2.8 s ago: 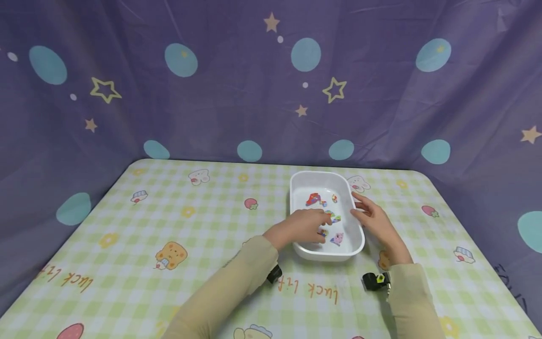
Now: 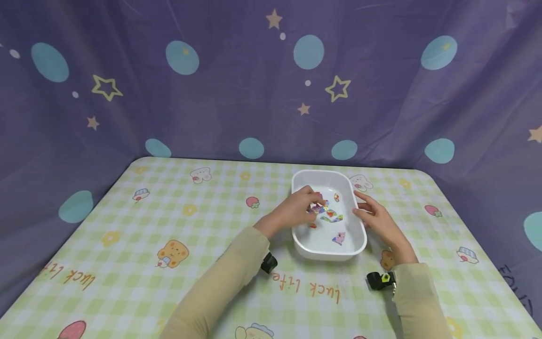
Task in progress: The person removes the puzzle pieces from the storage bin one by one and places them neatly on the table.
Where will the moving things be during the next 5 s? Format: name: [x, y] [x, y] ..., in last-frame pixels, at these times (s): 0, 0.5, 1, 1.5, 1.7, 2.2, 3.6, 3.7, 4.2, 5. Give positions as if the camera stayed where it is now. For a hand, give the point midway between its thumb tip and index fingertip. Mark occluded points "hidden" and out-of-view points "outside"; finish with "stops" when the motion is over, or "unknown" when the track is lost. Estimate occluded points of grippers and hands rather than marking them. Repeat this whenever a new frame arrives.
purple multicolored puzzle piece: [318, 210] [308, 200] [294, 192] [281, 184] [279, 184] [275, 182] [274, 193] stops
left hand: [313, 209] [302, 201] [290, 193] [276, 185] [273, 185] [271, 183] [267, 192] [267, 192] [269, 186] [294, 189]

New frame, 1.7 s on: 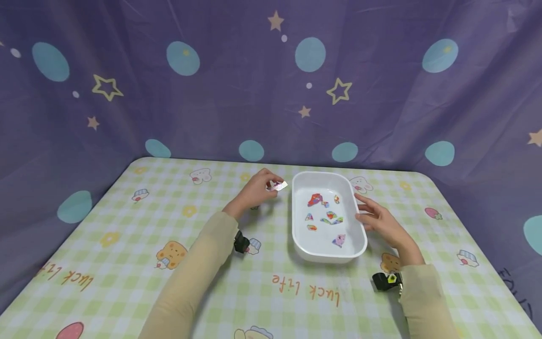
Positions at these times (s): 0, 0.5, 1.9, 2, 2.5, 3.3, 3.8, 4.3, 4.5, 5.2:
purple multicolored puzzle piece: [279, 186] [275, 184] [274, 195] stops
left hand: [274, 187] [271, 185] [267, 194] [267, 194] [270, 188] [294, 191] [316, 204] [332, 224] [335, 229] [334, 241]

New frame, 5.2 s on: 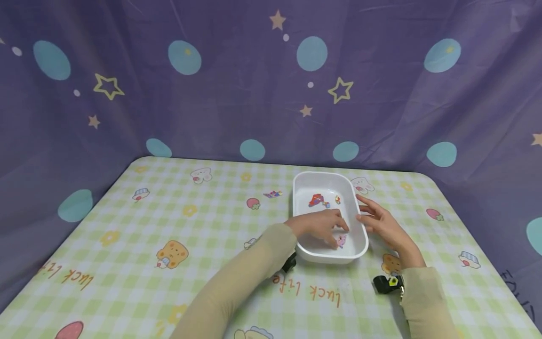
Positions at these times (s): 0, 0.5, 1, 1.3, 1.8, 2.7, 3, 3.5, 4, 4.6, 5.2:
pink triangular puzzle piece: [341, 241] [341, 241] [338, 239] [338, 236] [339, 228] [329, 216] [325, 211] [313, 203] [297, 195] [278, 190] [264, 193]
left hand: [337, 240] [336, 243] [334, 241] [334, 237] [335, 229] [325, 217] [322, 212] [311, 203] [295, 194] [276, 189] [261, 191]

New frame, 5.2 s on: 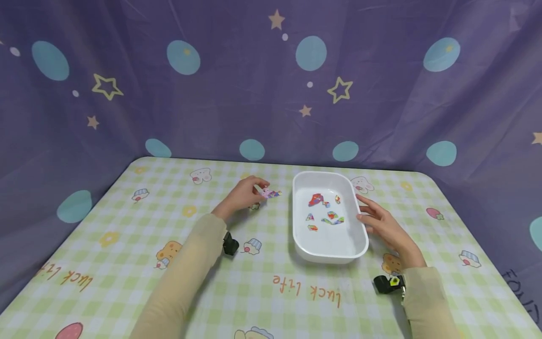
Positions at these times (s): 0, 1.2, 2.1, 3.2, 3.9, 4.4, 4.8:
left hand: [261, 191] [254, 194] [265, 189] [314, 207] [326, 220] [323, 223] [323, 223]

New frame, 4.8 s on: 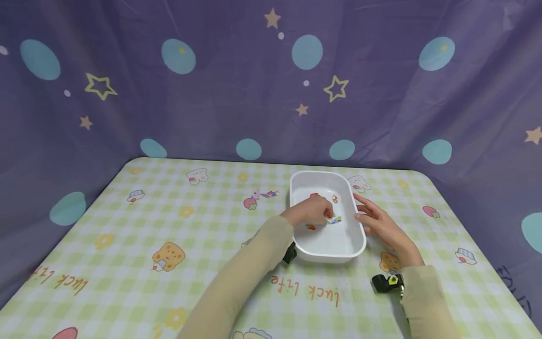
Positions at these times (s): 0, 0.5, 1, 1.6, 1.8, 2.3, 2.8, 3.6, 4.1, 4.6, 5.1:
small green puzzle piece: [327, 219] [326, 219] [328, 217] [323, 210] [318, 207] [308, 198] [294, 190] [268, 185] [252, 186] [249, 194] [248, 194]
left hand: [321, 220] [319, 222] [323, 222] [321, 217] [318, 214] [309, 205] [296, 196] [272, 190] [254, 189] [246, 192] [243, 194]

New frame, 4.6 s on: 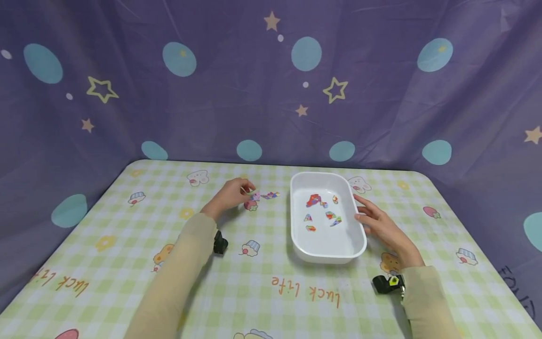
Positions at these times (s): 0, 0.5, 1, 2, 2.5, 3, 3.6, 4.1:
left hand: [247, 194] [244, 195] [244, 196] [271, 193] [291, 197] [305, 207] [310, 224] [304, 230]

